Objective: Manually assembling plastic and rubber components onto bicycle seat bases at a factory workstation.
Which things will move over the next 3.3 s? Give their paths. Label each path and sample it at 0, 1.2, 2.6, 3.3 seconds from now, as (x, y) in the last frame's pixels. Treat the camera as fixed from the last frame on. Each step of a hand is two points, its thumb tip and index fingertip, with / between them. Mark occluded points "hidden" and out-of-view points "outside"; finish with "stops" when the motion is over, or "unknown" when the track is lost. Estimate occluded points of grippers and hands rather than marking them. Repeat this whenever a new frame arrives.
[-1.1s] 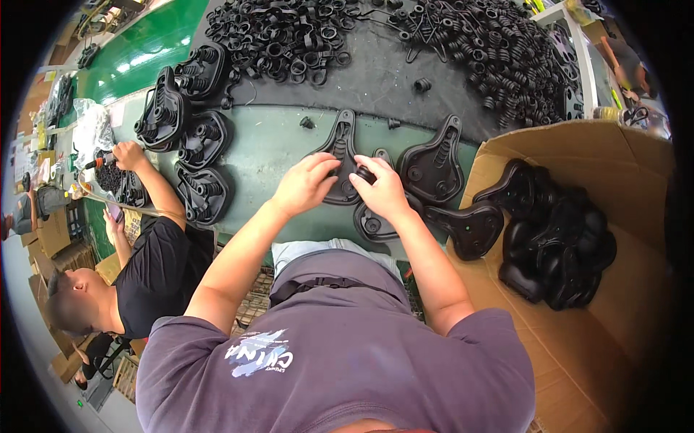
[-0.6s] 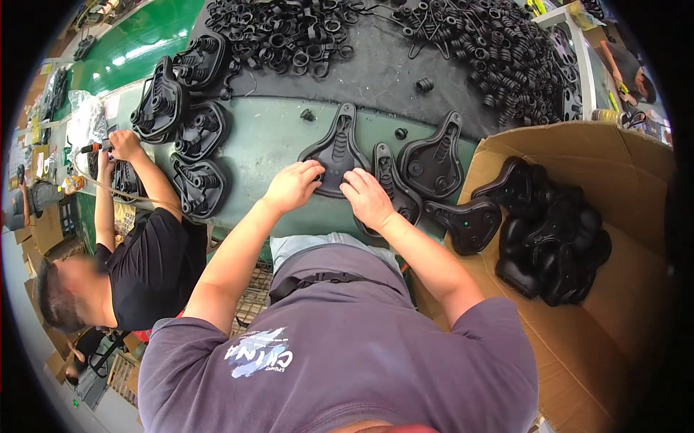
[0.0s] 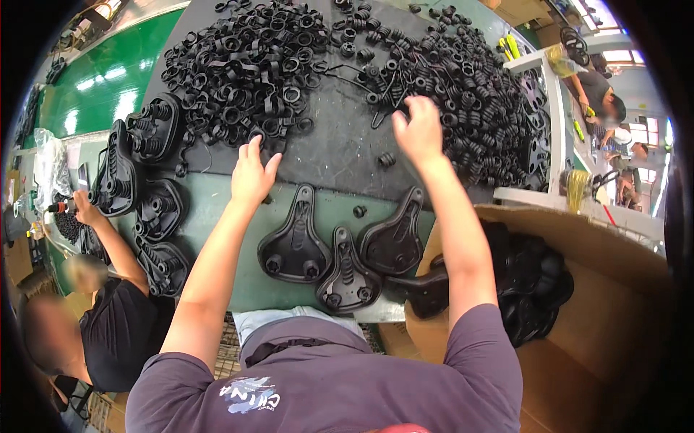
black wire seat rail: (390, 92) (376, 191) (382, 205) (382, 205)
black plastic rings: hidden (267, 170) (241, 269) (273, 259)
black coil spring: hidden hidden (387, 247) (312, 210)
left hand: (276, 158)/(258, 138) (267, 178)/(260, 164) (238, 279)/(240, 262) (274, 271)/(276, 252)
right hand: (396, 115)/(407, 100) (392, 196)/(395, 164) (380, 259)/(397, 240) (309, 194)/(310, 209)

